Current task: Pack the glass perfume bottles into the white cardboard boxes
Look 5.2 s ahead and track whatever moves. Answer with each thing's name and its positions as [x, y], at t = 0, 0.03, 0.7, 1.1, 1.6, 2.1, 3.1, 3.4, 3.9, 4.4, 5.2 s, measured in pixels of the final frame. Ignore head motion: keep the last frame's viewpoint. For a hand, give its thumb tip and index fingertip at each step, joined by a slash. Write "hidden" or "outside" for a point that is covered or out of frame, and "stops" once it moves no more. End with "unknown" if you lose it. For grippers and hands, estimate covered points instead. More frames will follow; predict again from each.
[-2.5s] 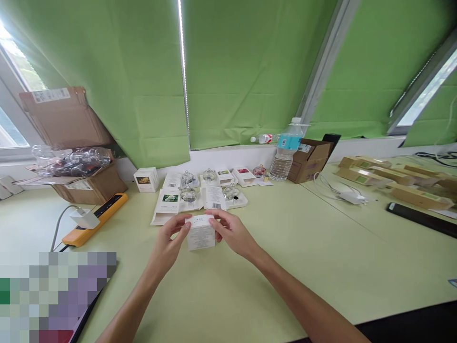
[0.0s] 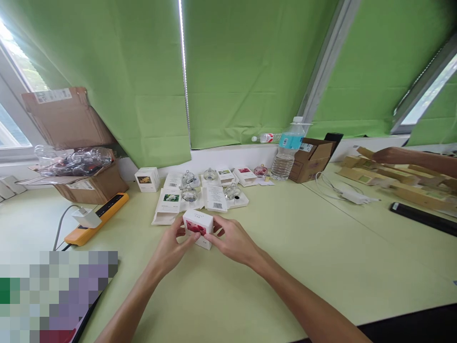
white box with red flower picture: [199, 229] [199, 229] [200, 227] [199, 225] [199, 226] [199, 226] [181, 227] [171, 225] [161, 223] [131, 222] [135, 197]
left hand: [198, 232]/[197, 220] [198, 233]/[197, 219] [195, 235]/[192, 225] [194, 235]/[191, 223] [194, 226]/[193, 217] [192, 227]/[190, 213] [192, 229]/[181, 211] [178, 225]/[173, 211] [158, 224]/[153, 213] [142, 224]/[135, 212] [147, 199]/[141, 188]
right hand: [208, 236]/[204, 227] [208, 235]/[205, 226] [210, 233]/[208, 225] [211, 232]/[208, 225] [210, 228]/[208, 223] [211, 227]/[208, 222] [201, 254]/[189, 236] [201, 251]/[190, 242] [201, 249]/[193, 246] [202, 251]/[195, 249] [200, 259]/[198, 263]

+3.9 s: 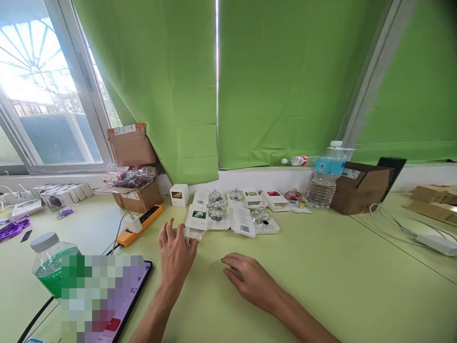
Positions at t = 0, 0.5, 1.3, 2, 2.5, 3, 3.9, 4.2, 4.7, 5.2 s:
white box with red flower picture: [191, 237] [167, 233] [170, 210] [179, 195] [181, 194] [182, 193] [179, 197] stops
left hand: [189, 239]/[185, 227] [175, 236]/[170, 224] [179, 213]/[175, 203] [184, 202]/[181, 190] [186, 198]/[183, 188] [188, 197]/[184, 187] [220, 213]/[218, 225] [232, 241]/[225, 253] [233, 244]/[229, 255] [234, 246]/[230, 256]
right hand: [228, 271]/[220, 266] [230, 274]/[222, 271] [227, 282]/[225, 286] [218, 285]/[223, 282] [218, 283]/[221, 286] [217, 280]/[221, 283] [235, 257]/[233, 265] [249, 241]/[250, 251] [259, 242]/[260, 253] [268, 238]/[263, 228]

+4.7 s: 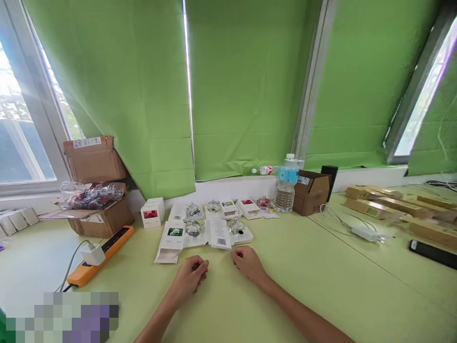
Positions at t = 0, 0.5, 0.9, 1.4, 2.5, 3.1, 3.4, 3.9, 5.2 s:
white box with green jasmine picture: [218, 233] [218, 233] [218, 233] [222, 242] [225, 255] [223, 257] [221, 258] [220, 275] [200, 309]
flat white cardboard insert: [239, 234] [239, 234] [238, 236] [240, 242] [243, 252] stops
clear glass perfume bottle: [236, 226] [236, 226] [236, 226] [238, 232] [241, 241] stops
left hand: [209, 262]/[205, 274] [210, 263]/[206, 276] [210, 263]/[207, 275] [209, 262]/[206, 274] [215, 262]/[214, 258] [215, 261]/[215, 273] [216, 262]/[214, 267] [212, 285]/[213, 268] [193, 284]/[183, 310]
right hand: [234, 254]/[235, 265] [242, 248]/[238, 239] [242, 247]/[236, 248] [251, 257]/[246, 265] [234, 261]/[243, 274] [232, 265]/[242, 282] [232, 266]/[241, 282] [231, 266]/[243, 285] [221, 292]/[232, 312]

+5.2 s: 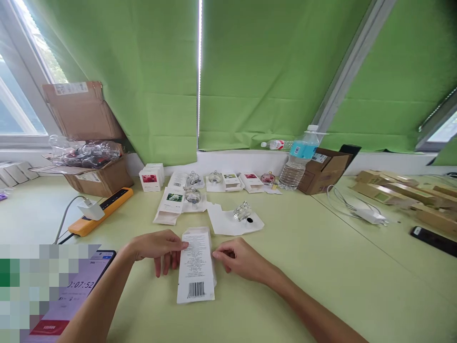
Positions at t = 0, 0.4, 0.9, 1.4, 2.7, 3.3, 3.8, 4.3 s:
white box with green jasmine picture: [196, 266] [189, 262] [181, 253] [190, 242] [195, 224] [200, 227] [201, 231] [202, 233]
left hand: [191, 245]/[180, 265] [188, 240]/[178, 249] [185, 232]/[181, 240] [188, 218]/[196, 221] [188, 213]/[194, 215] [189, 212]/[197, 216] [194, 217]/[198, 221] [196, 220]/[194, 223]
right hand: [217, 254]/[226, 271] [210, 253]/[214, 258] [196, 240]/[205, 255] [201, 234]/[191, 241] [215, 218]/[202, 227] [213, 224]/[205, 220] [213, 223]/[203, 229] [212, 223]/[206, 232]

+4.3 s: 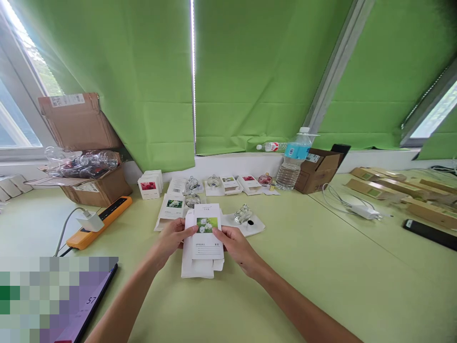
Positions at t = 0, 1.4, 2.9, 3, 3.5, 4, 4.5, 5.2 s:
white box with green jasmine picture: [205, 238] [203, 237] [203, 238] [203, 240] [196, 235] [195, 232] [197, 233] [192, 228]
left hand: [198, 226]/[195, 229] [198, 221]/[206, 218] [207, 233]/[208, 220] [207, 233]/[210, 221] [199, 225]/[208, 223] [196, 220]/[205, 223] [196, 222]/[202, 224] [188, 218]/[193, 216]
right hand: [214, 228]/[208, 237] [212, 229]/[203, 224] [210, 233]/[205, 243] [208, 235]/[205, 242] [209, 236]/[203, 236] [207, 244]/[204, 225] [210, 239]/[210, 219] [211, 244]/[209, 214]

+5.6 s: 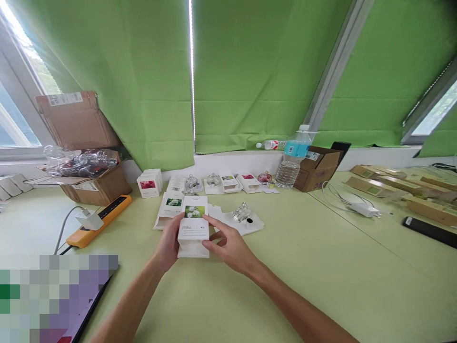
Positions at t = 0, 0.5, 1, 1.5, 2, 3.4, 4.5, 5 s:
white box with green jasmine picture: [193, 227] [194, 227] [203, 221] [207, 219] stops
left hand: [190, 215]/[196, 215] [189, 216]/[197, 217] [187, 211]/[191, 203] [195, 224]/[199, 207] [198, 224]/[200, 213] [198, 221]/[201, 214] [199, 222]/[201, 217] [201, 224]/[204, 220]
right hand: [207, 242]/[204, 216] [206, 243]/[203, 218] [214, 228]/[213, 210] [219, 222]/[216, 208] [218, 223]/[213, 211] [217, 224]/[214, 211] [217, 222]/[213, 212] [217, 226]/[213, 213]

